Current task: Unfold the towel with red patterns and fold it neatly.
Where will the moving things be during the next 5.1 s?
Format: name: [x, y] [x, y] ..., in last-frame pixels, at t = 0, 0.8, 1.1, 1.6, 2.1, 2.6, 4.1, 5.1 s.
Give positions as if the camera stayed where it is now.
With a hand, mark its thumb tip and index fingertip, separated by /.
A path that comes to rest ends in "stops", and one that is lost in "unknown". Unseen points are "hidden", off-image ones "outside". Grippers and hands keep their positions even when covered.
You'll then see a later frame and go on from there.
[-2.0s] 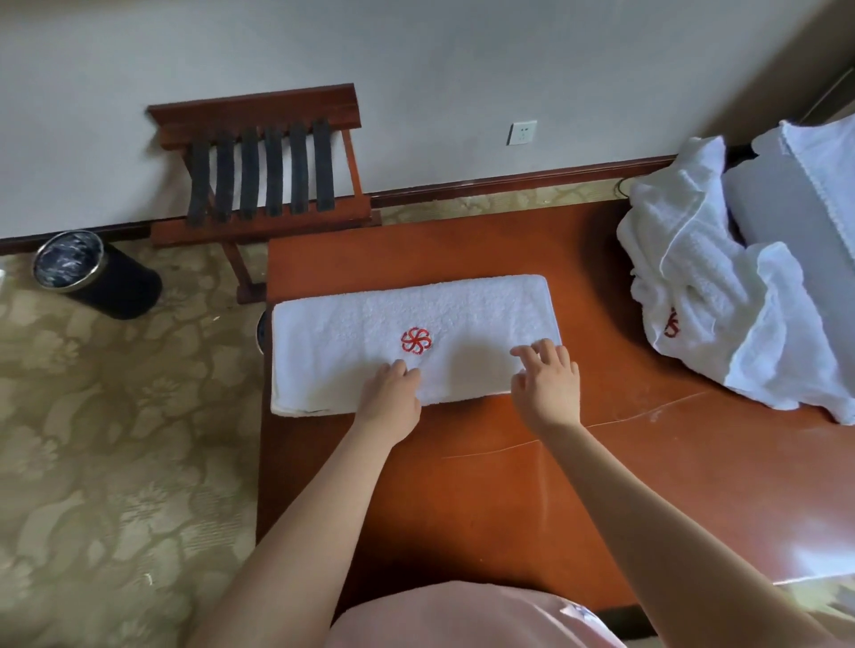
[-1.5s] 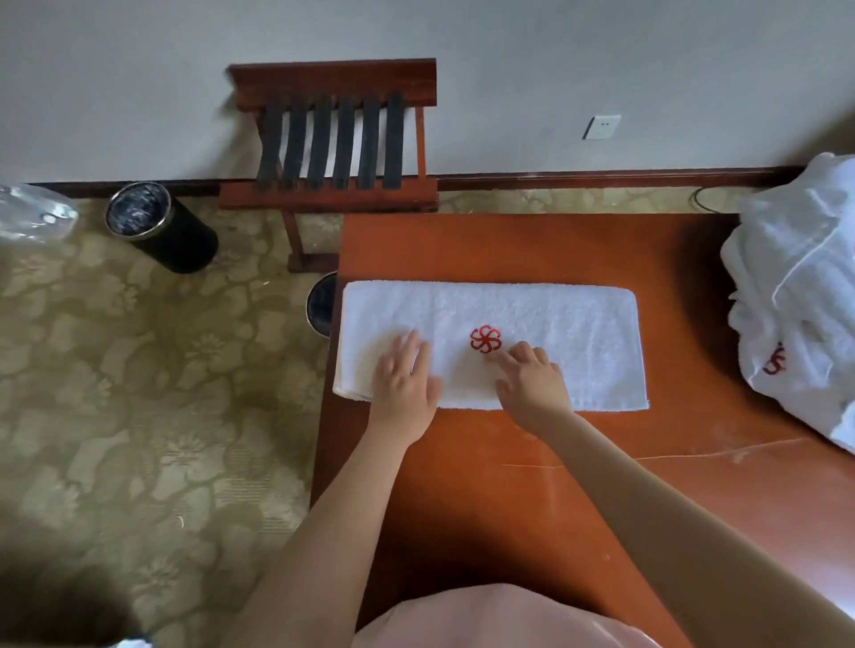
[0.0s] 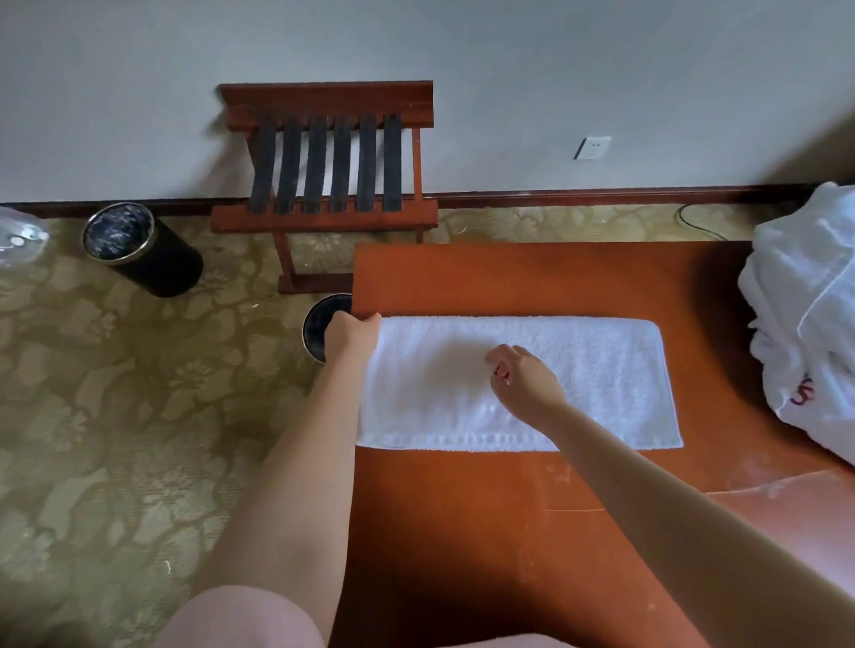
white towel with red flower emblem: [514, 382] [511, 382] [510, 382] [504, 382] [500, 385] [489, 387] outside outside
left hand: [372, 315]/[364, 326] [440, 368]/[427, 341] [447, 376]/[425, 341] [445, 385]/[425, 351] [404, 387]/[356, 354] [406, 395]/[362, 338] outside outside
right hand: [501, 371]/[486, 358] [491, 370]/[487, 341] [559, 363]/[569, 330] [599, 389]/[626, 354] [599, 384]/[576, 342] [566, 380]/[542, 334] outside outside

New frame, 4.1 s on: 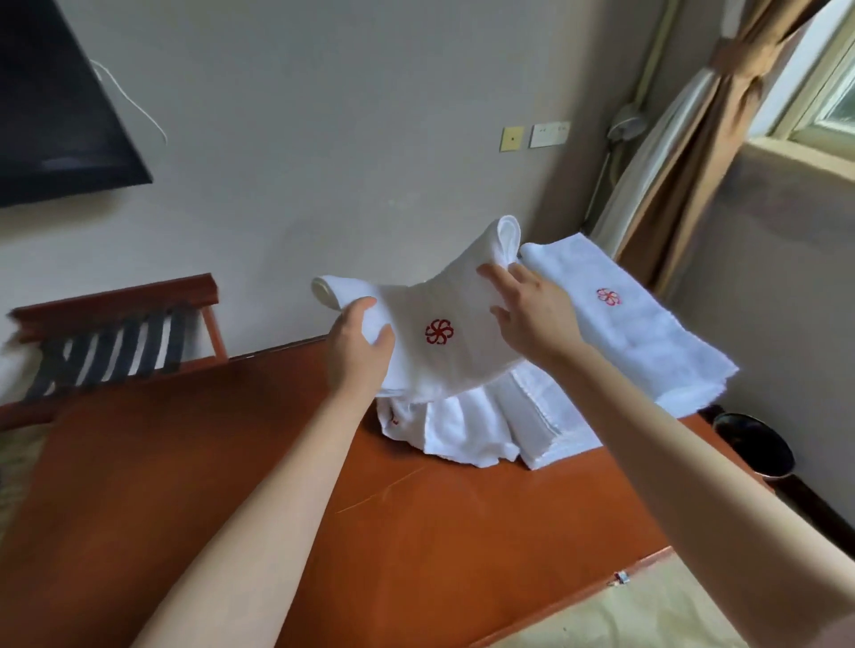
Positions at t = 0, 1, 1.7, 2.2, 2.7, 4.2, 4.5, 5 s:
white towel with red flower emblem: [438, 337] [534, 302] [541, 323] [547, 340] [551, 341] [508, 360] [509, 358] [518, 349]
left hand: [385, 327]/[372, 300] [536, 304]/[512, 292] [576, 362]/[554, 353] [607, 390]/[577, 397] [537, 304]/[513, 301] [457, 273]/[448, 275] [462, 270]/[440, 273] [501, 314]/[461, 313]
right hand: [500, 311]/[488, 273] [573, 242]/[536, 238] [579, 269]/[548, 270] [575, 273]/[540, 276] [583, 264]/[543, 248] [500, 265]/[490, 252] [506, 263]/[500, 236] [542, 312]/[539, 293]

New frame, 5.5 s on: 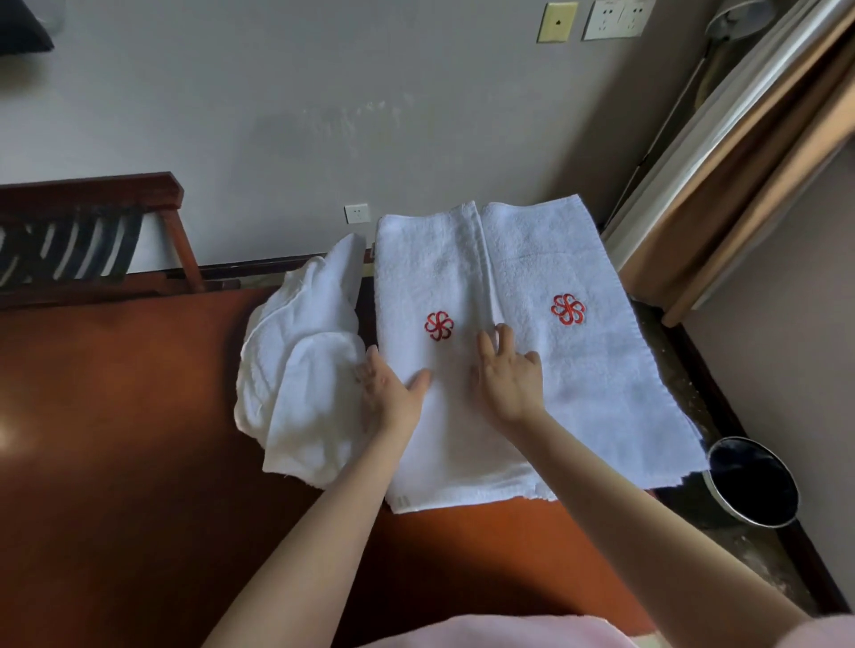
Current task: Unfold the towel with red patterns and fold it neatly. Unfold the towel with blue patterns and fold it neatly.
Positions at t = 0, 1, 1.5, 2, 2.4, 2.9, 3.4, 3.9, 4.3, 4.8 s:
white towel with red flower emblem: [441, 347] [439, 343] [439, 342] [455, 334] stops
white towel with faint flower stitching: [307, 381] [307, 381] [307, 381] [336, 389] [343, 394] [345, 393] [338, 390] [359, 323] [322, 356] [213, 390]
left hand: [426, 371]/[370, 348] [429, 427]/[389, 376] [432, 429]/[423, 406] [321, 376]/[306, 357] [299, 370]/[292, 372] [290, 348]/[260, 359] [266, 292]/[264, 322] [195, 221]/[194, 265] [101, 300]/[133, 337] outside
right hand: [483, 361]/[485, 338] [483, 401]/[480, 364] [490, 430]/[494, 417] [390, 380]/[385, 349] [343, 373]/[336, 329] [343, 412]/[317, 401] [277, 399]/[297, 351] [300, 284]/[319, 288] [225, 298]/[276, 307] outside

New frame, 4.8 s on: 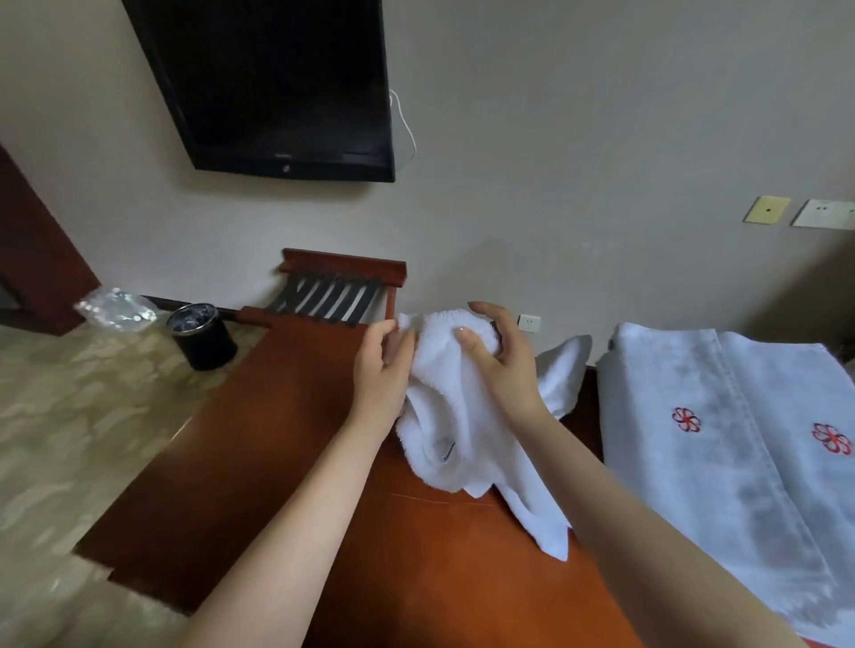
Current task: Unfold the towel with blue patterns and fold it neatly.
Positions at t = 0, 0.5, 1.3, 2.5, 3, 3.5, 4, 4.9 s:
white towel with faint flower stitching: [461, 414] [343, 379] [244, 400] [220, 387] [228, 395] [277, 408] [303, 354] [305, 393]
left hand: [409, 329]/[408, 329] [325, 329]/[310, 303] [254, 335]/[256, 323] [221, 303]/[224, 301] [243, 335]/[242, 318] [239, 336]/[245, 339] [296, 260]/[295, 251] [291, 419]/[279, 431]
right hand: [461, 328]/[467, 306] [353, 300]/[352, 298] [296, 346]/[316, 350] [257, 328]/[258, 293] [273, 316]/[281, 317] [368, 335]/[366, 350] [392, 283]/[395, 281] [330, 424]/[362, 426]

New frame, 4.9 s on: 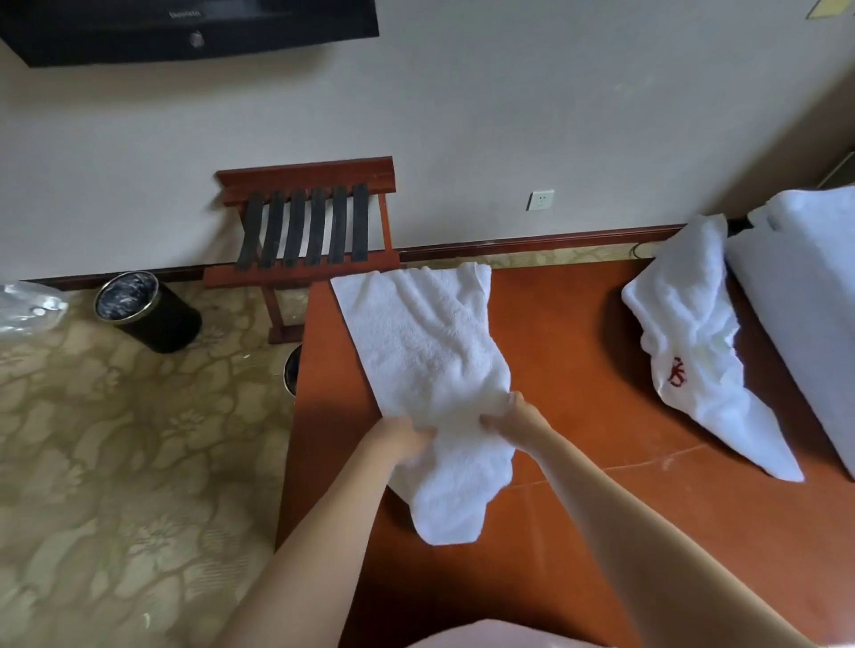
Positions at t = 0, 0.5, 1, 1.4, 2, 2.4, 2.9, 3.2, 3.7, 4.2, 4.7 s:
white towel with faint flower stitching: [434, 387] [432, 390] [414, 410] [402, 416] [408, 423] [400, 427] [414, 422] [415, 430] [451, 447] [453, 459] [454, 468]
left hand: [437, 428]/[420, 443] [441, 464]/[431, 461] [379, 435]/[381, 430] [342, 443]/[340, 439] [402, 503]/[408, 461] [364, 490]/[371, 459] [382, 491]/[376, 470] [397, 522]/[392, 525] [417, 599]/[404, 566] [335, 639]/[355, 617] outside/[424, 598]
right hand: [483, 416]/[509, 400] [471, 398]/[466, 392] [427, 474]/[419, 446] [468, 476]/[485, 475] [448, 487]/[451, 488] [446, 484]/[437, 468] [468, 533]/[460, 502] [517, 527]/[543, 502] [615, 573]/[620, 543] outside/[500, 569] outside/[518, 589]

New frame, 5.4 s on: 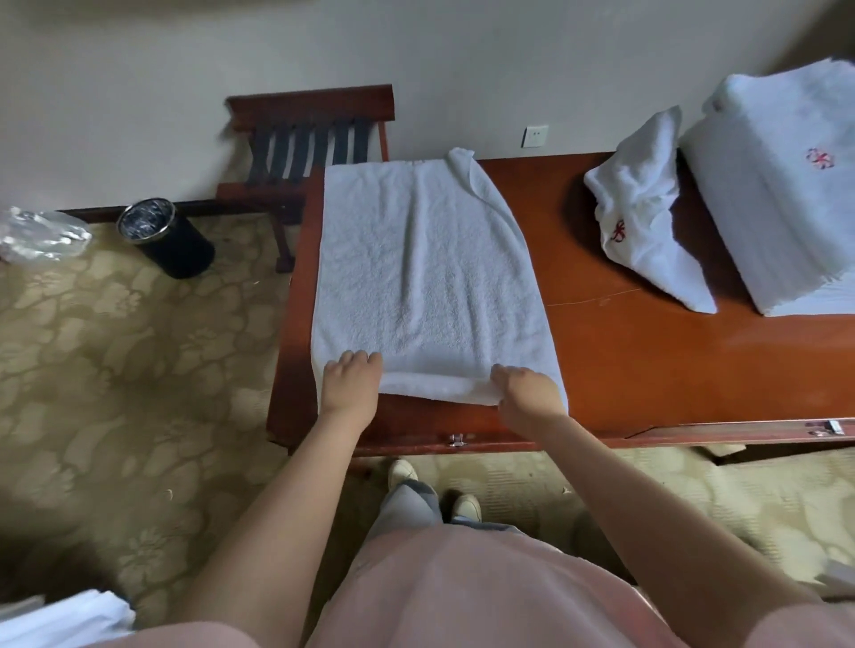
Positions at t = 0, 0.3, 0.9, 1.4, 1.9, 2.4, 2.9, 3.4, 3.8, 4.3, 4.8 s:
white towel with faint flower stitching: [427, 287] [421, 272] [411, 219] [417, 212] [418, 239] [428, 297] [433, 324] [431, 326] [434, 318] [425, 323] [428, 313]
left hand: [356, 381]/[371, 368] [334, 297]/[348, 285] [328, 185]/[336, 178] [341, 156]/[347, 152] [371, 192]/[363, 188] [381, 253]/[369, 250] [379, 267]/[376, 256] [393, 279]/[393, 269] [394, 277]/[393, 270] [378, 264]/[388, 261] [379, 244]/[380, 252]
right hand: [516, 397]/[501, 389] [506, 296]/[497, 278] [467, 154]/[478, 162] [458, 126]/[463, 133] [456, 181]/[462, 181] [470, 247]/[473, 244] [482, 254]/[475, 257] [482, 268]/[508, 265] [517, 231]/[518, 227] [442, 262]/[445, 255] [409, 285]/[434, 263]

